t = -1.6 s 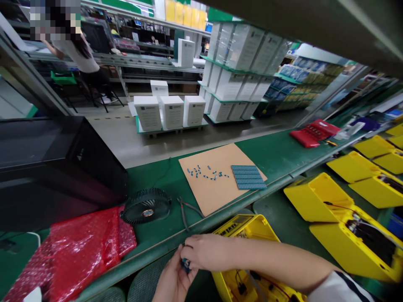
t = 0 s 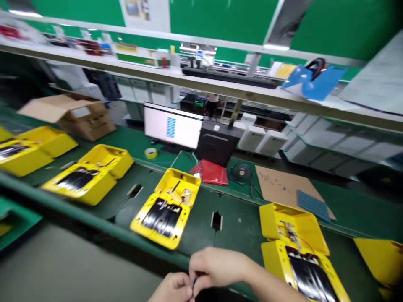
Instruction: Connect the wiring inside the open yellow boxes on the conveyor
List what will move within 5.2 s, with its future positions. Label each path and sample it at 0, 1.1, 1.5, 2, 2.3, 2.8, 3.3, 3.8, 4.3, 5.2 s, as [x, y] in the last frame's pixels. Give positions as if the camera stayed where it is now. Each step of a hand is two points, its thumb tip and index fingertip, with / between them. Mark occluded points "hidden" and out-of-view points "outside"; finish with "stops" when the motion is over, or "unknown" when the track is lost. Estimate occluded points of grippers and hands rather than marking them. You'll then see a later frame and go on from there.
handful of small teal circuit boards: [193, 284] [124, 236] [141, 209] [140, 201] [141, 202] [144, 201] hidden hidden hidden hidden
gray ribbon cable with connector: hidden [170, 202] [161, 206] [158, 208] [159, 208] [161, 208] [161, 207] [164, 207] [174, 193] [174, 193]
gray ribbon cable with connector: hidden [84, 165] [84, 165] [84, 165] [84, 165] [84, 165] [84, 165] [84, 165] [84, 165] [75, 168]
right hand: outside/[196, 288] [162, 193]/[162, 194] [152, 197]/[152, 199] [151, 198]/[150, 201] [151, 199]/[150, 201] [153, 199]/[153, 201] [155, 199]/[153, 201] [156, 200]/[156, 203] [146, 176]/[152, 169] [52, 165]/[59, 166]

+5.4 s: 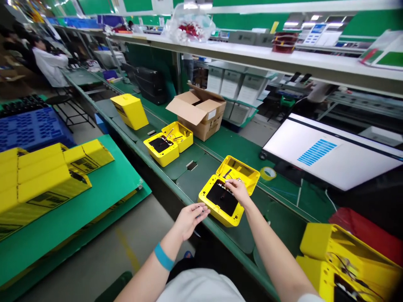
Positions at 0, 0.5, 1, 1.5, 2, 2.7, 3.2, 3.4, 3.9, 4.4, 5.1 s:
handful of small teal circuit boards: hidden [218, 190] [223, 181] [219, 176] [219, 173] [220, 175] hidden hidden hidden hidden [167, 154]
gray ribbon cable with connector: [226, 183] [223, 187] [225, 184] [222, 183] [222, 182] [222, 184] [223, 184] [223, 185] [223, 184] [222, 181] [236, 177]
left hand: [203, 208]/[205, 205] [218, 185]/[219, 183] [226, 177]/[226, 180] [222, 175]/[222, 178] [222, 173]/[223, 175] [223, 174]/[223, 177] [222, 176]/[223, 176] [221, 176]/[223, 176] [222, 175]/[224, 176] [218, 176]/[218, 173] [168, 153]/[170, 151]
right hand: [227, 183]/[226, 183] [226, 186]/[225, 187] [228, 179]/[227, 181] [224, 175]/[224, 176] [224, 176]/[223, 178] [225, 177]/[224, 179] [224, 177]/[224, 178] [225, 178]/[224, 179] [224, 177]/[224, 178] [224, 175]/[224, 178] [168, 154]/[168, 150]

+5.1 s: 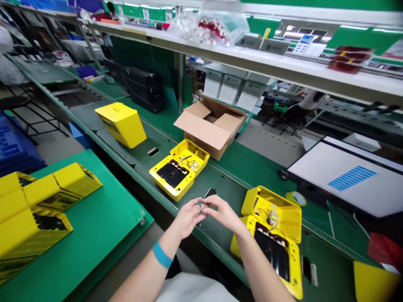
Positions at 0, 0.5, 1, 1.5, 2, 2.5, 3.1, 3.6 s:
handful of small teal circuit boards: [201, 209] [164, 190] [173, 182] [170, 170] [163, 156] stops
gray ribbon cable with connector: hidden hidden hidden [186, 158] [180, 148] [167, 152] stops
left hand: [202, 207]/[201, 199] [165, 188]/[169, 181] [175, 175]/[178, 176] [172, 164]/[174, 167] [164, 154]/[167, 157] [167, 156]/[168, 158] stops
right hand: [205, 210]/[202, 202] [166, 192]/[164, 187] [176, 178]/[175, 179] [187, 165]/[188, 162] [181, 151]/[181, 152] [170, 156]/[169, 158] stops

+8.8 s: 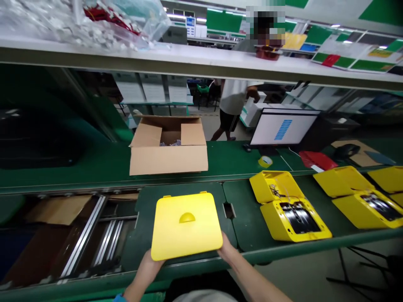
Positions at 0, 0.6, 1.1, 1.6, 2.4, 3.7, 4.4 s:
gray ribbon cable with connector: hidden hidden [189, 218] [189, 218] [182, 216] [181, 222] [181, 221]
left hand: [169, 251]/[169, 242] [165, 247]/[162, 229] [165, 196]/[167, 190] [164, 191]/[169, 194] [177, 219]/[181, 213] [178, 226]/[178, 222] [178, 226]/[179, 222]
right hand: [215, 225]/[204, 225] [227, 221]/[213, 218] [216, 188]/[205, 188] [211, 188]/[205, 190] [178, 220]/[179, 222] [181, 223]/[180, 225] [182, 224]/[181, 227]

